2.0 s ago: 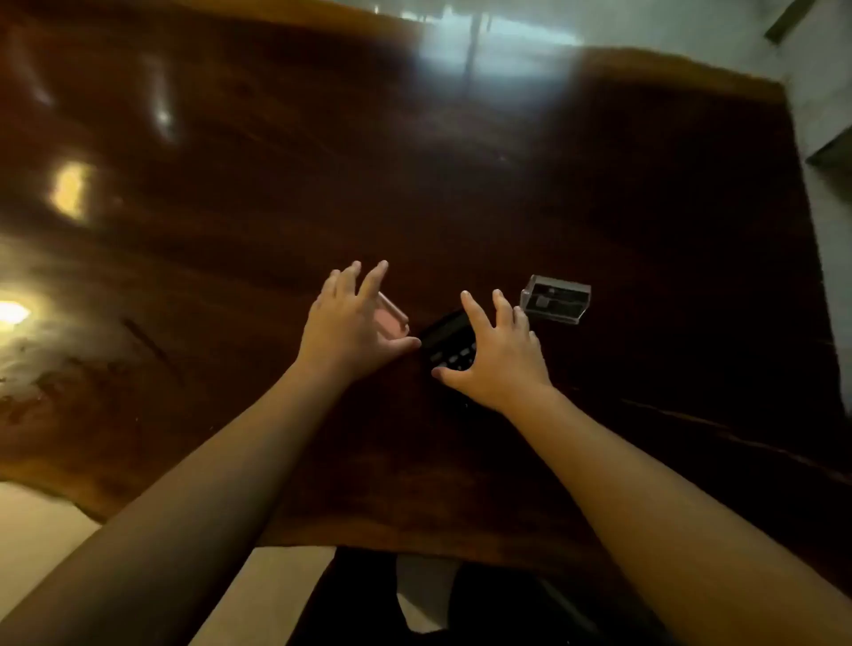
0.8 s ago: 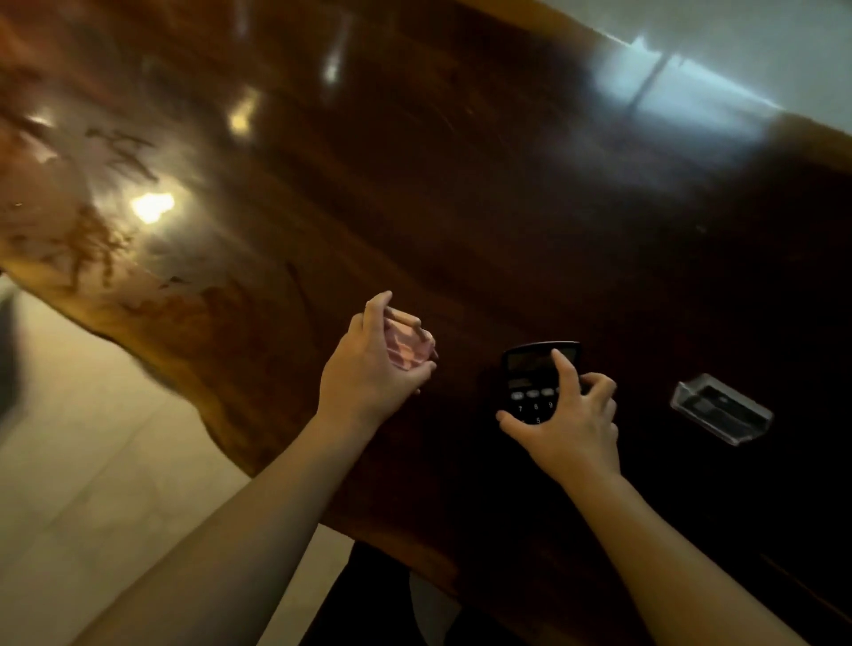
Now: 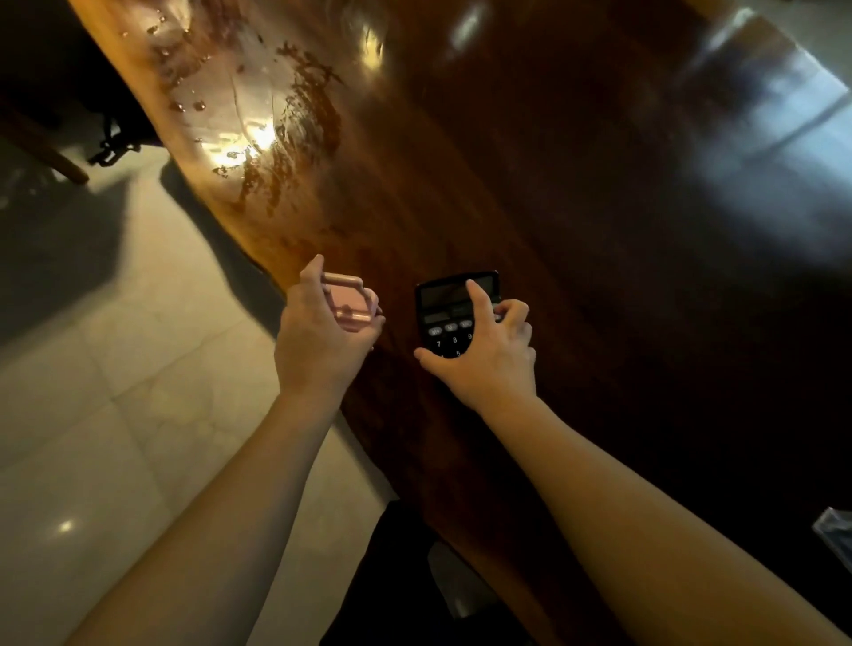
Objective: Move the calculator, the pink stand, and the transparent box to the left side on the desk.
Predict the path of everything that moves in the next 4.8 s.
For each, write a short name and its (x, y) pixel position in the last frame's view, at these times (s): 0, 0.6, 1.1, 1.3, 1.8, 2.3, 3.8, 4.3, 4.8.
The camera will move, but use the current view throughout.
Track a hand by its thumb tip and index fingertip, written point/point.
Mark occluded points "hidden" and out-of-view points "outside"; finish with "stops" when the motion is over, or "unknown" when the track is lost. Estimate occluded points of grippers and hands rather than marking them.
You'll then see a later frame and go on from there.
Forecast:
pink chair-shaped stand: (347, 302) (346, 281) stops
black calculator: (458, 317) (430, 300) (427, 308) stops
transparent card box: (837, 535) (837, 535) (837, 535) (837, 535) (837, 535) (840, 534) (544, 343) (524, 312) (541, 316)
left hand: (386, 318)/(318, 254) (386, 294)/(301, 239) (453, 332)/(420, 278) (560, 398)/(540, 330) (775, 541)/(767, 456) (829, 572)/(834, 494) (485, 424)/(460, 361) (448, 416)/(425, 359) (468, 393)/(449, 333)
right hand: (419, 352)/(473, 283) (390, 332)/(438, 273) (489, 351)/(528, 308) (594, 409)/(632, 368) outside outside (555, 359)/(558, 319) (533, 326)/(536, 285) (538, 337)/(564, 281)

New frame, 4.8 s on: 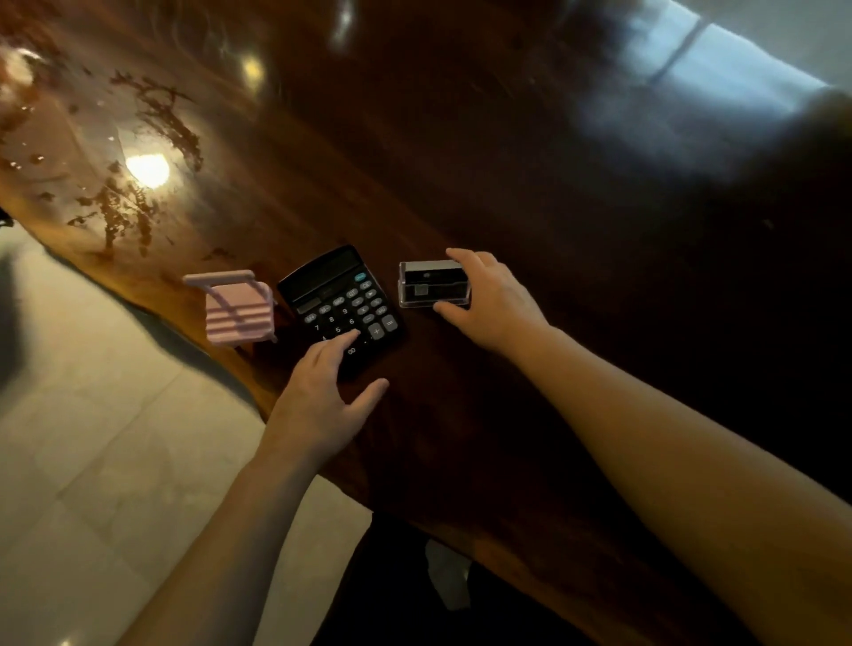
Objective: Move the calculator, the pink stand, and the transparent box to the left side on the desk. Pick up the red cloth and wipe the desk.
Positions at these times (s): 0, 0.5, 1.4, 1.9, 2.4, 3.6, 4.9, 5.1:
red cloth: hidden hidden outside outside outside outside (792, 639) (811, 584)
left hand: (382, 378)/(350, 325) (471, 362)/(455, 285) outside outside outside outside (808, 587)/(800, 574) (839, 542)/(803, 515)
right hand: (439, 305)/(450, 244) (525, 369)/(567, 301) outside outside outside unknown

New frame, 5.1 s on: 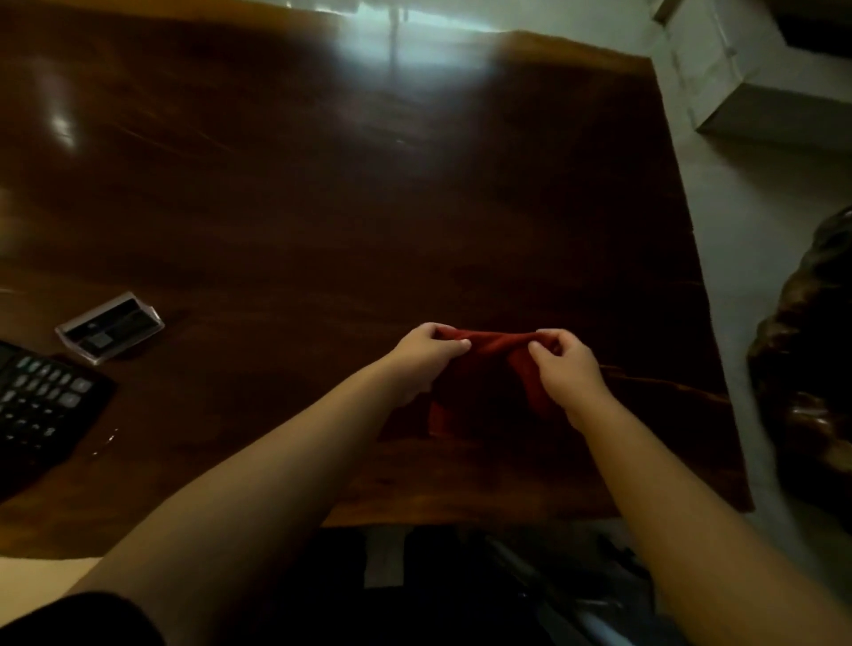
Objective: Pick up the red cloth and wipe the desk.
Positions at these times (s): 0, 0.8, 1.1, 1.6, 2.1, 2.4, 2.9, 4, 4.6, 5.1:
red cloth: (490, 380) (484, 363) (451, 358) (367, 382) (367, 437) (445, 446) (475, 367) (365, 461) (479, 399) (380, 367)
left hand: (468, 341)/(459, 336) (347, 458)/(278, 403) (325, 480)/(250, 415) (295, 522)/(222, 448) (303, 514)/(221, 442) (306, 510)/(222, 444) (305, 511)/(220, 442) (303, 520)/(233, 438) (325, 504)/(252, 422) (320, 508)/(246, 423)
right hand: (535, 340)/(533, 331) (436, 360)/(457, 324) (397, 359)/(413, 321) (301, 391)/(318, 347) (314, 466)/(310, 414) (398, 471)/(394, 420) (419, 363)/(436, 327) (313, 502)/(307, 445) (413, 402)/(433, 359) (301, 386)/(324, 336)

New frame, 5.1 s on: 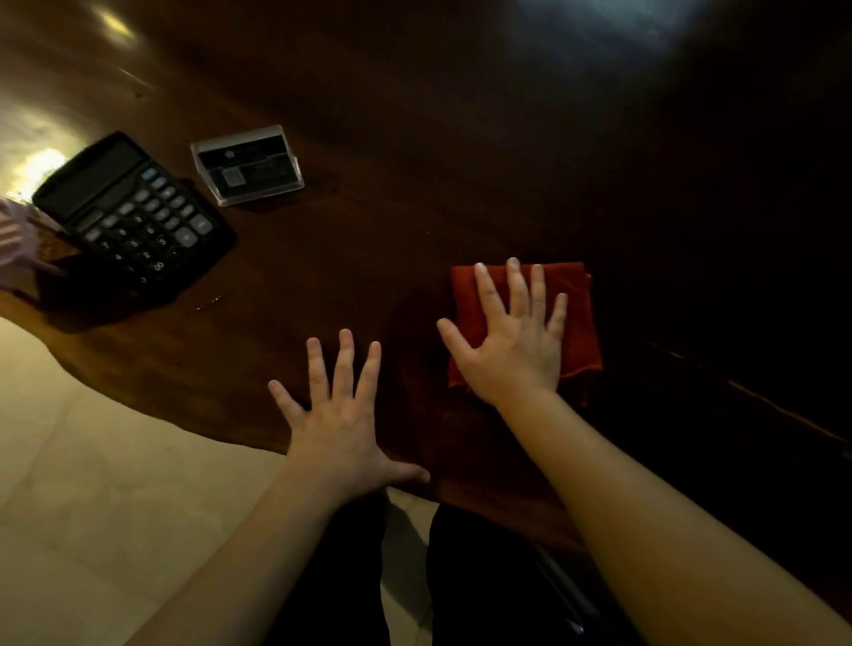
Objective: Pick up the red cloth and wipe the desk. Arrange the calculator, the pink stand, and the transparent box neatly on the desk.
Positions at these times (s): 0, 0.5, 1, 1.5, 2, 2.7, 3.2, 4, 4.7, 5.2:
black calculator: (130, 216) (130, 216) (130, 216) (130, 216) (130, 216) (140, 214) (282, 174) (635, 234) (640, 265) (635, 259)
transparent card box: (246, 165) (246, 165) (246, 165) (246, 165) (246, 165) (245, 172) (405, 146) (720, 260) (691, 315) (703, 311)
red cloth: (523, 325) (480, 398) (496, 418) (489, 418) stops
left hand: (432, 475)/(370, 338) (420, 463)/(362, 341) (417, 446)/(319, 363) (221, 314)/(97, 242) (181, 237)/(63, 114) (185, 270)/(111, 134) (305, 243)/(268, 87) (616, 301)/(698, 176) (602, 320)/(699, 213) (636, 301)/(685, 188)
right hand: (445, 318)/(486, 264) (413, 437)/(422, 362) (445, 444)/(438, 370) (343, 280)/(348, 208) (223, 174)/(206, 102) (243, 183)/(212, 130) (412, 154)/(395, 91) (741, 271)/(753, 218) (713, 319)/(714, 274) (706, 300)/(736, 243)

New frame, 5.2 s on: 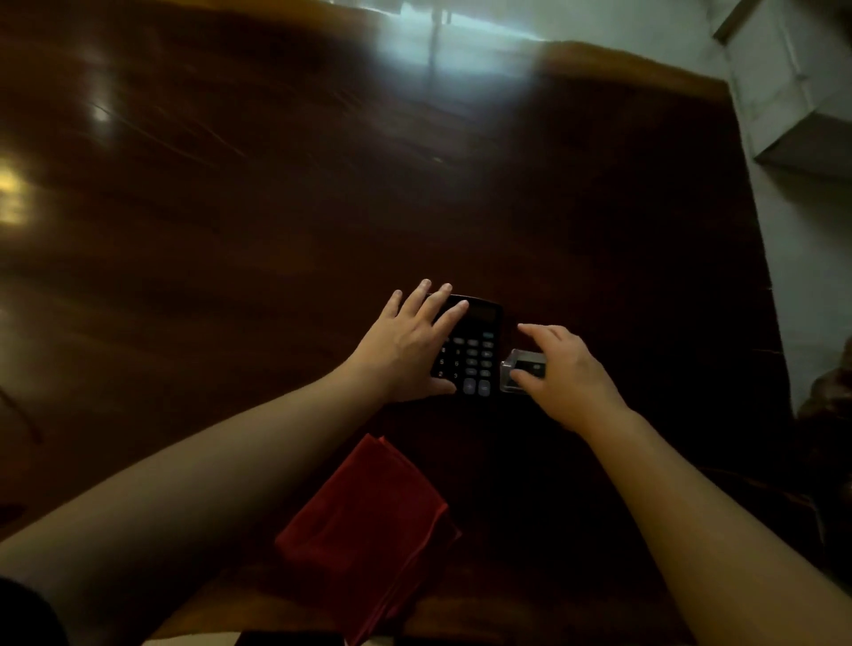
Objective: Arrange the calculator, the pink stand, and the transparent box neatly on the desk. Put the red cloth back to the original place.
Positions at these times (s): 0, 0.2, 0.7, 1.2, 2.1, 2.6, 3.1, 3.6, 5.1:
pink chair-shaped stand: outside outside outside outside (119, 344) (342, 312) (379, 328) (371, 333) (371, 333)
red cloth: (367, 535) (367, 535) (367, 535) (367, 535) (367, 535) (367, 535) (367, 535) (367, 535) (339, 524)
left hand: (455, 392)/(462, 296) (399, 369)/(376, 291) (61, 405)/outside outside (166, 376)/(51, 293) (373, 350)/(315, 260) (413, 364)/(358, 281) (382, 416)/(350, 351) (288, 489)/(333, 461)
right hand: (514, 372)/(523, 321) (461, 364)/(474, 315) (205, 412)/(211, 351) (46, 482)/(43, 413) (232, 408)/(246, 341) (408, 413)/(427, 360) (448, 433)/(468, 379) (436, 474)/(460, 417) (399, 573)/(420, 527)

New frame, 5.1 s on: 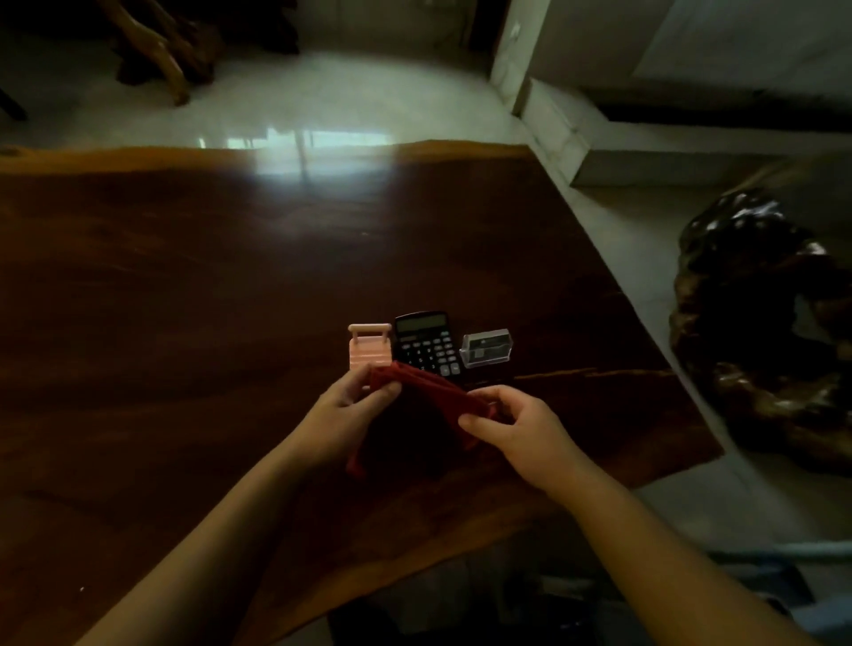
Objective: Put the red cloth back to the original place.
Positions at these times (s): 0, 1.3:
red cloth: (419, 413) outside
left hand: (394, 385)/(409, 371) outside
right hand: (461, 419)/(461, 398) outside

